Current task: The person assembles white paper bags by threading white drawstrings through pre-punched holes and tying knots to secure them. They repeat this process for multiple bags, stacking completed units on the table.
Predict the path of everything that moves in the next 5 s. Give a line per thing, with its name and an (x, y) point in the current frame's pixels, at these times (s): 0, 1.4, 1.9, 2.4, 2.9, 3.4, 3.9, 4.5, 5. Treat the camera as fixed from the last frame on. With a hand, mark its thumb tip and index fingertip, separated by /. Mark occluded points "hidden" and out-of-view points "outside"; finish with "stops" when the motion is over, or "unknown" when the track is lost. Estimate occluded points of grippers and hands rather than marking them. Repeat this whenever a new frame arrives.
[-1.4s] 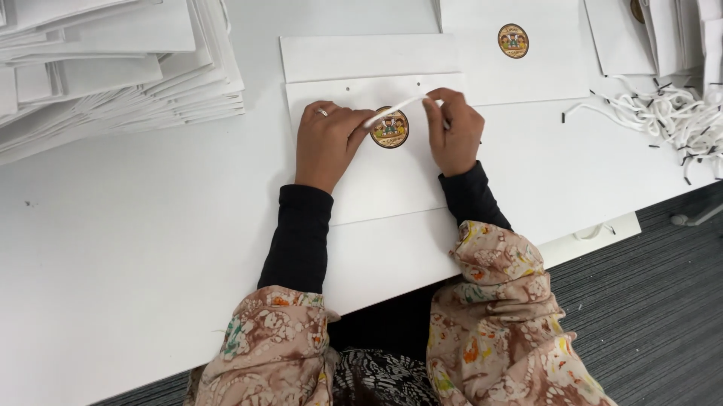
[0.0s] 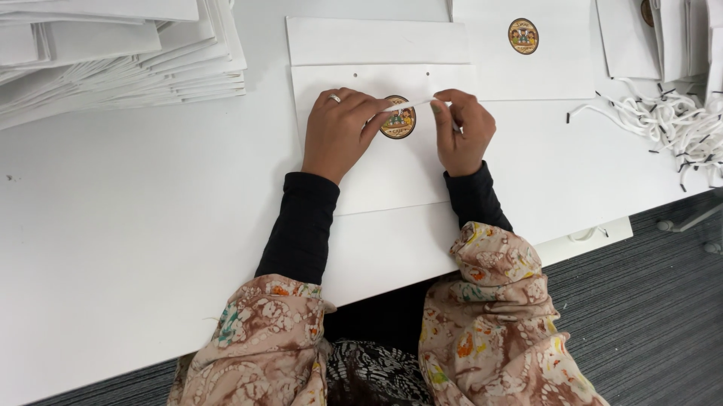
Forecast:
white drawstring with black tips: (423, 103) (433, 118) (444, 122) (439, 121) (437, 123) (435, 123) stops
left hand: (389, 113)/(382, 107) (379, 96)/(363, 64) (373, 108)/(346, 67) (375, 110)/(355, 60) (361, 100)/(359, 71) (358, 97)/(361, 85) (359, 100)/(362, 93) (360, 97)/(364, 92) (366, 91)/(363, 95)
right hand: (435, 99)/(442, 99) (391, 96)/(393, 88) (385, 101)/(387, 93) (385, 95)/(386, 90) (375, 101)/(377, 96) (374, 102)/(376, 101) (378, 99)/(381, 95) (374, 96)/(385, 86) (379, 97)/(382, 98)

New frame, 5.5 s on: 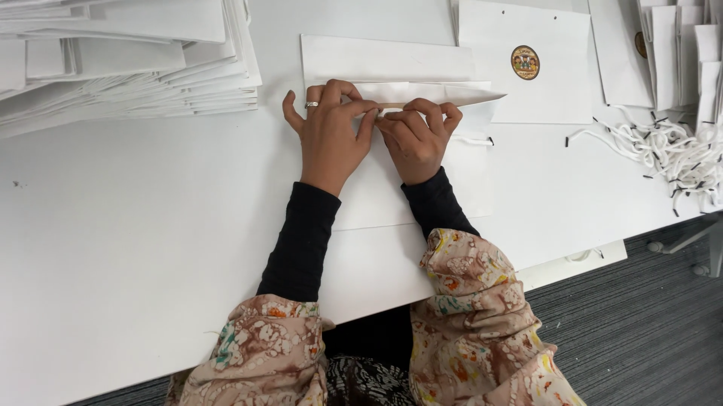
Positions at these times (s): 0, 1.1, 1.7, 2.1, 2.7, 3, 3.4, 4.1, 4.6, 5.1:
white paper bag with round logo: (398, 135) (386, 145) (386, 151) (389, 149) (391, 151) stops
white drawstring with black tips: (432, 135) (423, 138) (413, 149) (413, 149) (420, 149) (421, 139) (414, 165) (408, 172) stops
left hand: (372, 110)/(373, 112) (357, 102)/(353, 109) (360, 109)/(365, 93) (361, 111)/(362, 99) (375, 118)/(362, 102) (373, 121)/(360, 102) (386, 125)/(362, 106) (373, 119)/(362, 113) (373, 118)/(362, 111) (378, 121)/(368, 114)
right hand: (380, 116)/(385, 124) (365, 117)/(370, 113) (397, 113)/(410, 89) (529, 111)/(526, 133) (489, 140)/(491, 134) (490, 141)/(493, 126) (472, 121)/(473, 103) (443, 114)/(448, 97) (447, 112)/(450, 108) (445, 114)/(456, 116)

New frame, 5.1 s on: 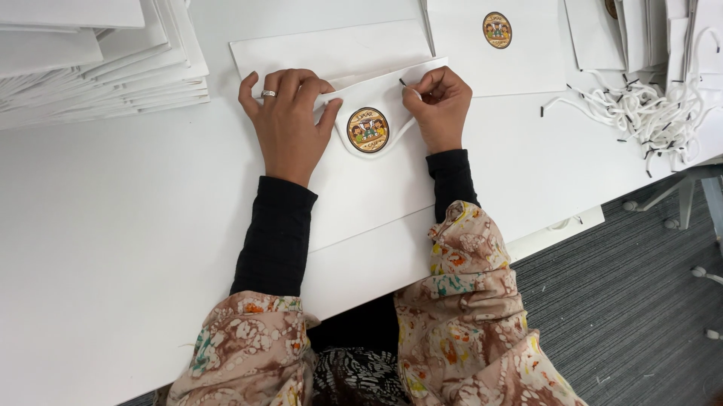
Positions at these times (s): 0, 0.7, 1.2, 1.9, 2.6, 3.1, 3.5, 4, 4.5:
white paper bag with round logo: (356, 135) (359, 133) (360, 133) (361, 133) (351, 123) (343, 121) stops
white drawstring with black tips: (374, 156) (375, 153) (374, 154) (374, 156) (361, 144) (355, 148) (356, 151) stops
left hand: (338, 101)/(326, 94) (341, 103)/(332, 101) (341, 103)/(333, 103) (342, 105)/(333, 104) (322, 87)/(325, 99) (329, 103)/(334, 116) stops
right hand: (408, 89)/(419, 90) (409, 84)/(414, 83) (411, 86)/(413, 82) (409, 90)/(405, 65) (403, 83)/(407, 87) (390, 94)/(391, 85) (383, 90)/(385, 82) (384, 82)/(390, 84) (384, 82)/(387, 81)

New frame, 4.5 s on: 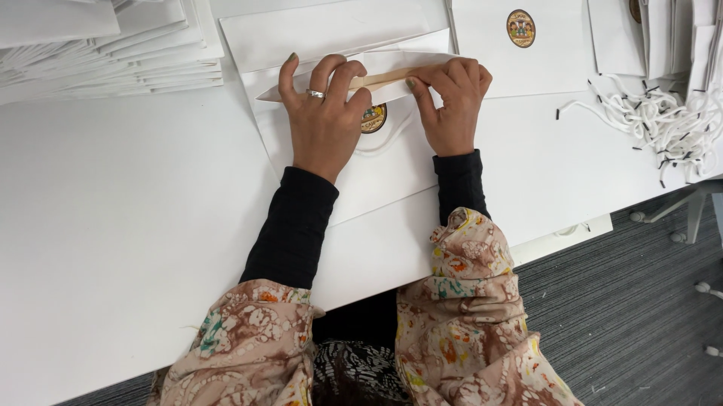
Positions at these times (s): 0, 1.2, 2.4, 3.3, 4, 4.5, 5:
white paper bag with round logo: (366, 114) (366, 115) (372, 119) (376, 120) (366, 96) (370, 99) (388, 92)
white drawstring with black tips: (375, 149) (374, 141) (374, 133) stops
left hand: (356, 94)/(357, 106) (355, 86)/(333, 76) (353, 92)/(363, 74) (363, 102)/(359, 78) (372, 83)/(342, 96) (338, 79)/(342, 74) (335, 91)/(344, 90)
right hand: (409, 78)/(413, 76) (417, 83)/(417, 71) (408, 94)/(410, 60) (411, 100)/(420, 69) (400, 87)/(403, 84) (398, 93)/(410, 78) (560, 115)/(585, 117)

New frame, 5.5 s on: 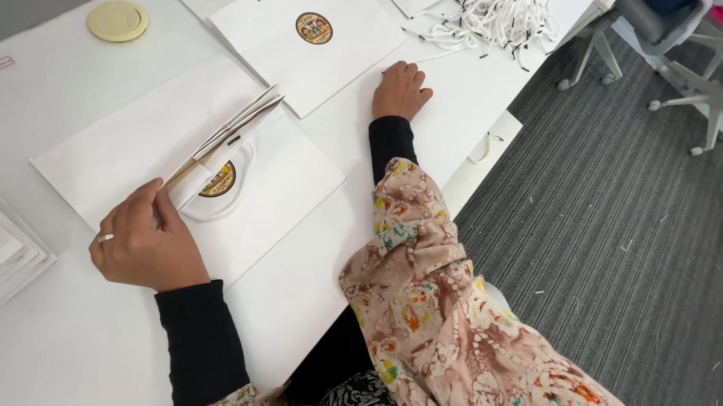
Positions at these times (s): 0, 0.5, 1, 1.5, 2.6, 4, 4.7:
white paper bag with round logo: (206, 166) (196, 168) (173, 186) (165, 188) (177, 184) (180, 186) (172, 191)
white drawstring with black tips: (436, 55) (286, 100) (252, 147) (244, 149) (223, 152) (208, 154) (206, 155)
left hand: (152, 198)/(157, 192) (148, 195)/(152, 191) (128, 190)/(123, 186) (129, 186)/(122, 187) (143, 184)/(137, 185) (136, 190)/(137, 180) (130, 192)/(128, 186)
right hand: (392, 73)/(396, 76) (297, 79)/(299, 80) (242, 122)/(234, 119) (228, 134)/(224, 124) (163, 161)/(141, 171) (143, 163)/(128, 161) (148, 154)/(141, 151)

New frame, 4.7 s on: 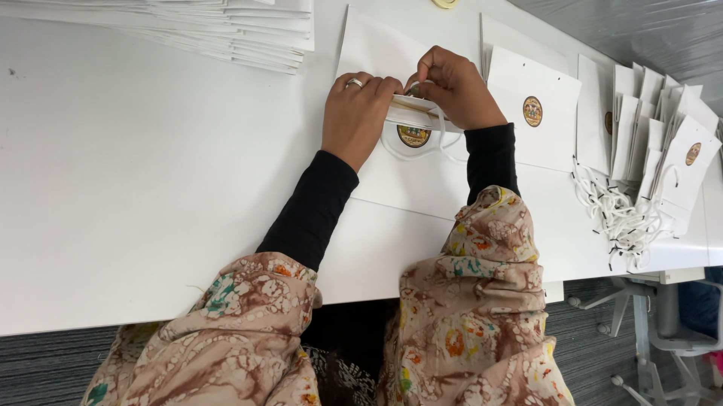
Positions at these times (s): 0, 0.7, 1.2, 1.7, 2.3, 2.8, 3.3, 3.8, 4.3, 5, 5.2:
white drawstring with black tips: (441, 120) (443, 120) (440, 121) (432, 121) (430, 128) (435, 128) (436, 129) (436, 130) (436, 129) (443, 130) (460, 113)
left hand: (387, 95)/(393, 92) (388, 95)/(394, 91) (387, 102)/(390, 104) (391, 104)/(387, 102) (389, 100)/(383, 106) (388, 103)/(383, 110) (388, 104)/(383, 112) (391, 106)/(385, 111) (382, 104)/(398, 82) (389, 105)/(398, 98) (391, 105)/(401, 100)
right hand: (417, 86)/(422, 82) (415, 93)/(418, 83) (416, 91)/(418, 74) (416, 102)/(413, 85) (414, 102)/(419, 90) (411, 100)/(410, 91) (411, 101)/(405, 92) (413, 101)/(404, 92) (414, 103)/(405, 92) (410, 112)/(412, 102) (453, 106)/(461, 102)

